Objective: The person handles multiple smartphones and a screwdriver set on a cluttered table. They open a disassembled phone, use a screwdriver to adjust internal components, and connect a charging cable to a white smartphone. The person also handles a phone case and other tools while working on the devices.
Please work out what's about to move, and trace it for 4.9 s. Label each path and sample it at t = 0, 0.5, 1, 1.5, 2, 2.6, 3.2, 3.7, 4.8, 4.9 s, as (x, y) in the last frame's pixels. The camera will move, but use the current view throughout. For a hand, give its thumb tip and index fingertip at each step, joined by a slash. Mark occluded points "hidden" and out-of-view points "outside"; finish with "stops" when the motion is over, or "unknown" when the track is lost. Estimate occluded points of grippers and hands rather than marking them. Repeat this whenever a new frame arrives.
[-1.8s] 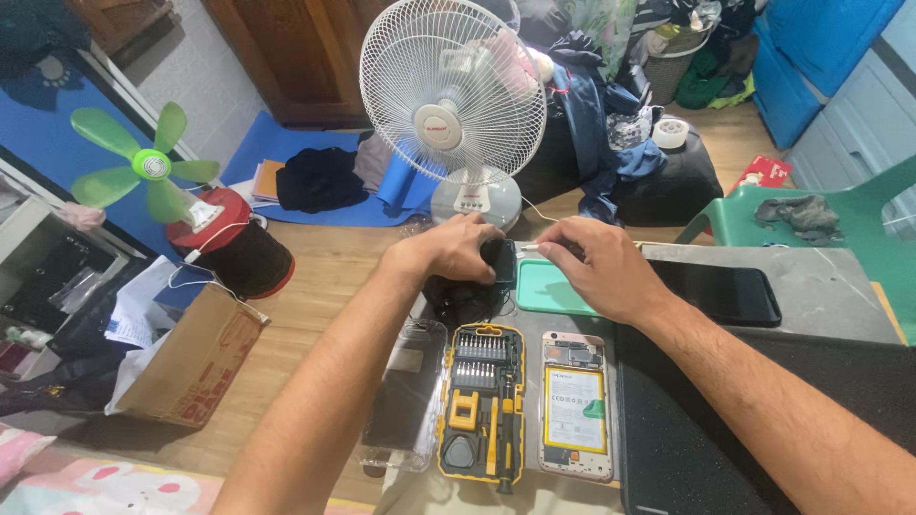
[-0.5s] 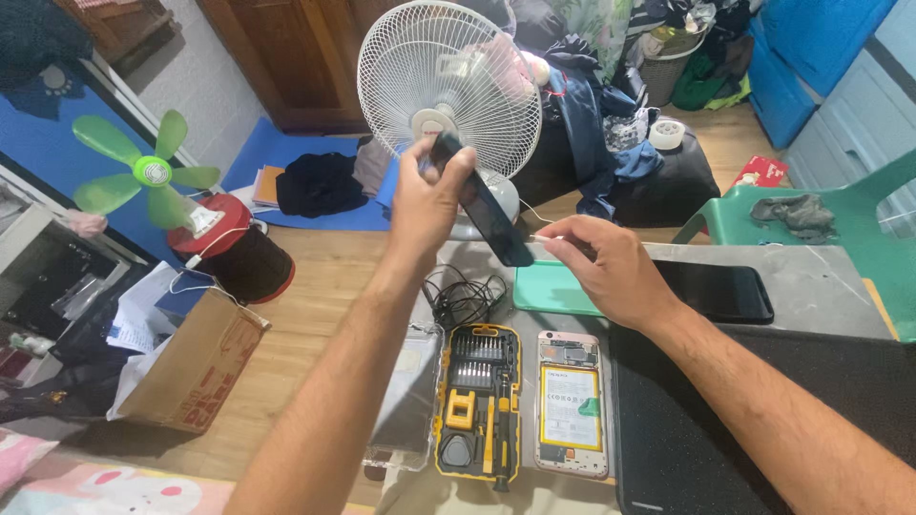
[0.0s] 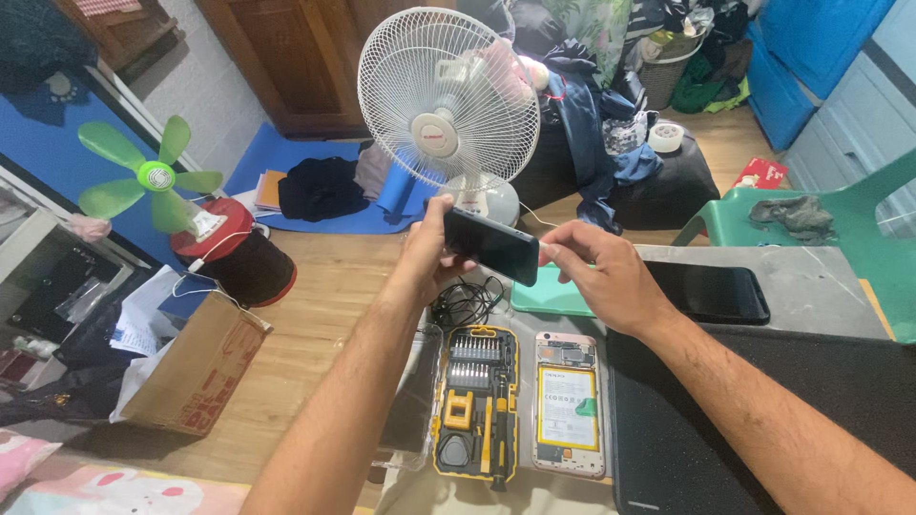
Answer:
black smartphone: (491, 245) (482, 247) (500, 244) (514, 250) (508, 250) (499, 242) (488, 255) (484, 273) (492, 273) (494, 272)
white charging cable: (547, 223) (549, 226) (558, 237) (569, 240) (570, 249) (574, 238) stops
left hand: (447, 197)/(469, 222) (439, 201)/(458, 227) (448, 203)/(474, 223) (458, 214)/(485, 230) (457, 211)/(459, 229) (455, 199)/(478, 216) (442, 258)/(441, 231) (436, 265)/(439, 252) (478, 295)/(485, 239) (475, 285)/(482, 236)
right hand: (548, 250)/(541, 252) (544, 256)/(538, 256) (567, 251)/(559, 251) (581, 258)/(572, 256) (580, 268)/(578, 254) (530, 289)/(513, 199) (525, 296)/(515, 224) (518, 314)/(506, 246) (516, 308)/(504, 239) (514, 308)/(502, 239)

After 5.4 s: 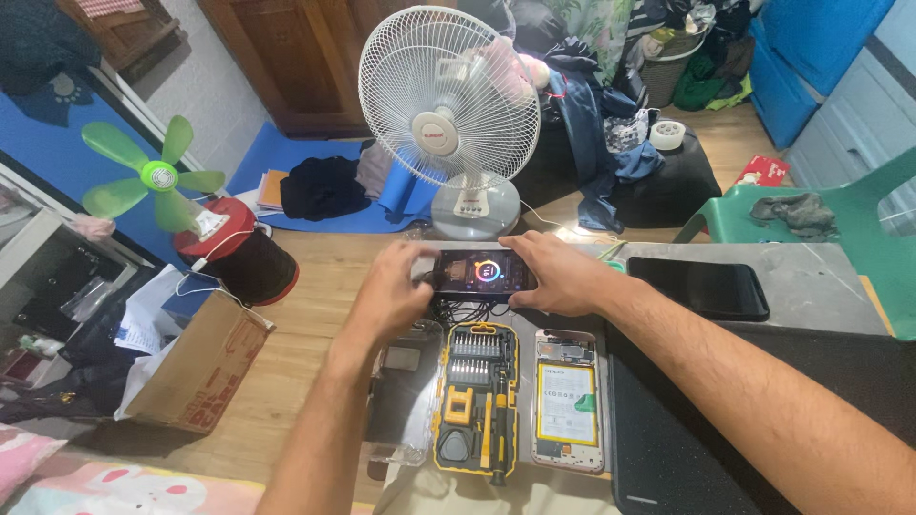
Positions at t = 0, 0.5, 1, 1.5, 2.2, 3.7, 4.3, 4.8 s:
black smartphone: (482, 272) (492, 269) (495, 267) (487, 279) (484, 281) (502, 287) stops
black wired earphones: (465, 308) (465, 311) (461, 308) (411, 251) (422, 258) (445, 219) (499, 260) (603, 305)
left hand: (422, 288)/(434, 254) (456, 323)/(456, 305) (446, 289)/(442, 286) (392, 224)/(395, 220) (387, 223)/(391, 218) (411, 219)/(418, 213) (474, 248)/(481, 248) (546, 293)/(565, 286)
right hand: (511, 306)/(505, 236) (517, 304)/(514, 239) (515, 300)/(516, 237) (513, 312)/(505, 244) (502, 309)/(493, 238) (501, 189)/(483, 189) (574, 219)/(557, 219) (661, 308)/(634, 307)

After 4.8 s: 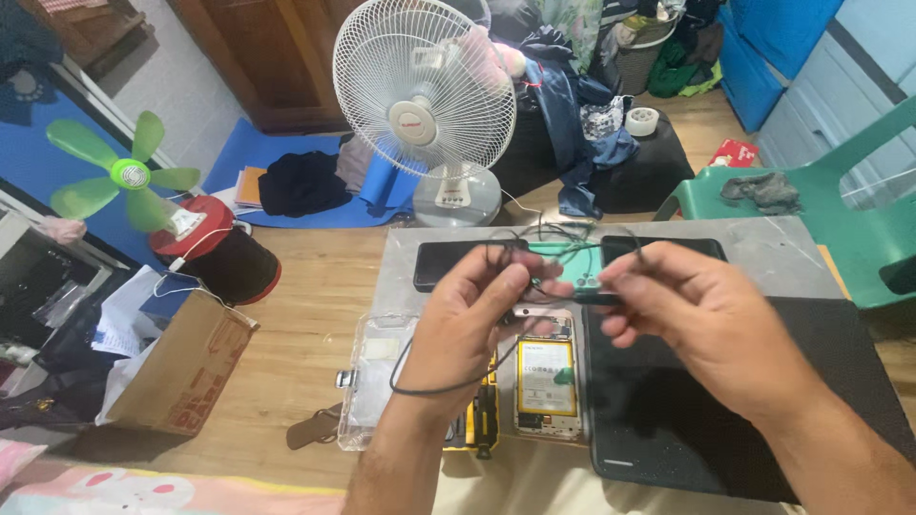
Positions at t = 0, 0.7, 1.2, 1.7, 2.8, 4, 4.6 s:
black wired earphones: (551, 257) (603, 280) (574, 258) (560, 253) (645, 318) (647, 338) (666, 312)
white smartphone with open back: (545, 375) (545, 375) (545, 375) (545, 375) (545, 375) (545, 375) (561, 344)
left hand: (520, 271)/(539, 264) (558, 329)/(572, 302) (570, 288)/(581, 266) (575, 290)/(567, 254) (617, 348)/(603, 286) (512, 367)/(519, 310) (566, 370)/(536, 300)
right hand: (631, 282)/(607, 284) (774, 226)/(722, 240) (641, 263)/(620, 253) (581, 276)/(580, 276) (715, 245)/(715, 238) (689, 293)/(688, 271) (578, 344)/(585, 341)

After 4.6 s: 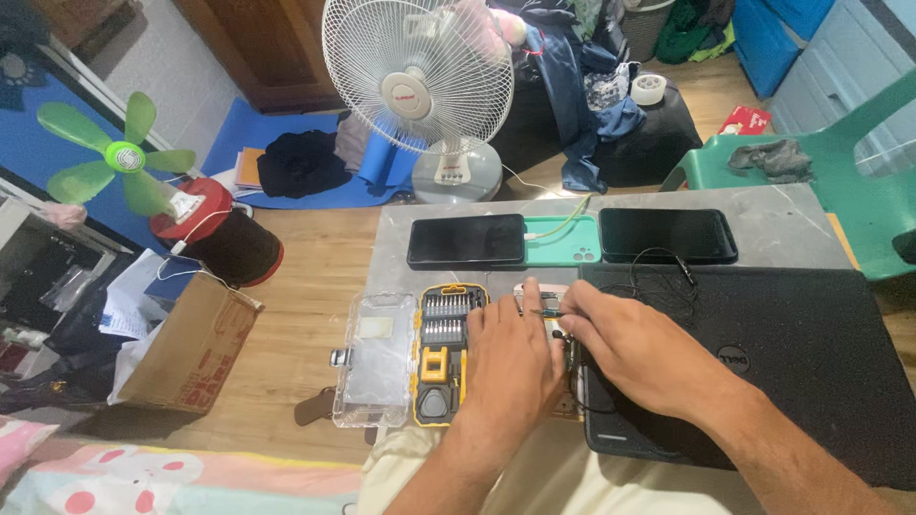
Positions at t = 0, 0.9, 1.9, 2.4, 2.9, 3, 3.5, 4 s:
black wired earphones: (658, 286) (657, 278) (651, 281) (649, 284) (654, 280) (653, 280) (656, 277) (651, 321)
white smartphone with open back: (552, 322) (566, 352) (563, 372) (536, 334) (546, 332) (549, 332) (538, 316) (531, 350)
left hand: (559, 348)/(527, 278) (590, 311)/(527, 290) (568, 326)/(548, 293) (588, 407)/(521, 310) (576, 380)/(528, 290) (576, 387)/(533, 294) (566, 376)/(561, 352) (629, 347)/(616, 336)
right hand: (568, 321)/(577, 318) (597, 297)/(603, 304) (602, 321)/(608, 317) (571, 337)/(568, 324) (596, 316)/(600, 309) (596, 320)/(602, 309) (607, 311)/(601, 319) (668, 258)/(665, 276)

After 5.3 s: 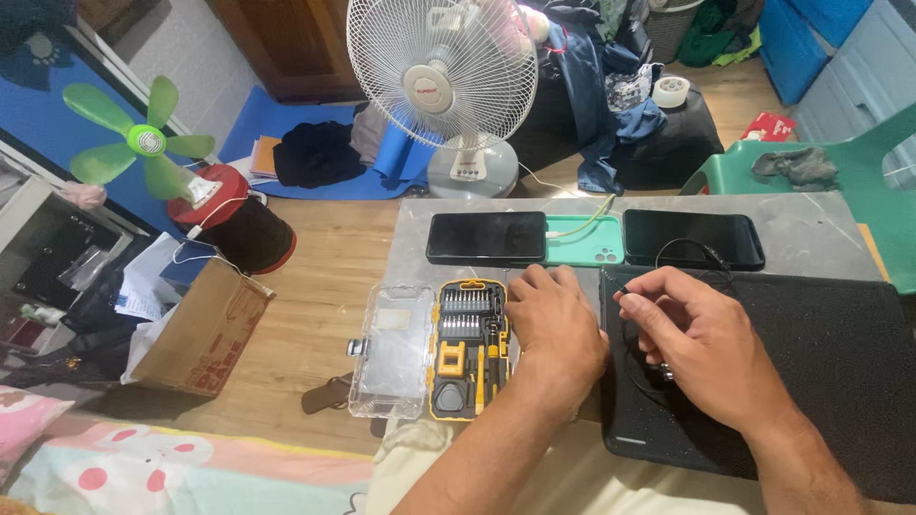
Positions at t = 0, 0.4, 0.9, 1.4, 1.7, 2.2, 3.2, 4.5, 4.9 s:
black wired earphones: (661, 358) (679, 275) (701, 308) (700, 304) (698, 302) (632, 322) (641, 355) (684, 271) (690, 278)
white smartphone with open back: hidden (574, 352) (582, 324) (582, 317) (550, 298) (514, 295) (534, 324) (546, 260) (521, 255)
left hand: (594, 333)/(548, 284) (603, 307)/(550, 271) (574, 284)/(554, 267) (575, 266)/(547, 246) (571, 283)/(518, 249) (452, 273)/(513, 246) (504, 260)/(581, 276) (570, 328)/(523, 217) (527, 290)/(508, 211)
right hand: (623, 300)/(625, 308) (638, 306)/(628, 311) (582, 346)/(592, 323) (594, 326)/(601, 307) (578, 333)/(580, 304) (614, 309)/(600, 293) (614, 256)/(592, 259) (646, 259)/(625, 271) (619, 271)/(592, 285)

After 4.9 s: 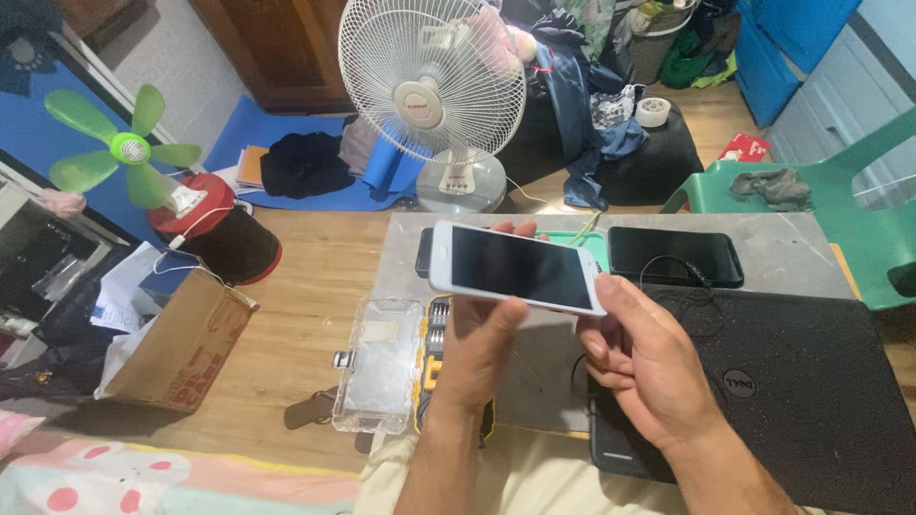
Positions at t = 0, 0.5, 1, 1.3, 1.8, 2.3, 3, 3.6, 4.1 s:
black wired earphones: (680, 293) (605, 357) (595, 357) (594, 354) (602, 348) (623, 356) (647, 369) (628, 366) (641, 377)
white smartphone with open back: (517, 269) (491, 264) (469, 255) (475, 261) (492, 286) (520, 314) (559, 336) (554, 337) (548, 334)
left hand: (523, 304)/(504, 226) (444, 262)/(490, 217) (405, 257)/(481, 227) (406, 259)/(487, 237) (425, 264)/(521, 244) (472, 269)/(573, 293) (521, 364)/(589, 319) (523, 299)/(592, 308) (508, 277)/(596, 303)
right hand: (611, 285)/(585, 298) (630, 289)/(600, 301) (593, 305)/(593, 292) (579, 305)/(580, 291) (597, 298)/(596, 282) (613, 280)/(609, 263) (659, 288)/(650, 275) (629, 282)/(621, 275) (626, 272)/(621, 263)

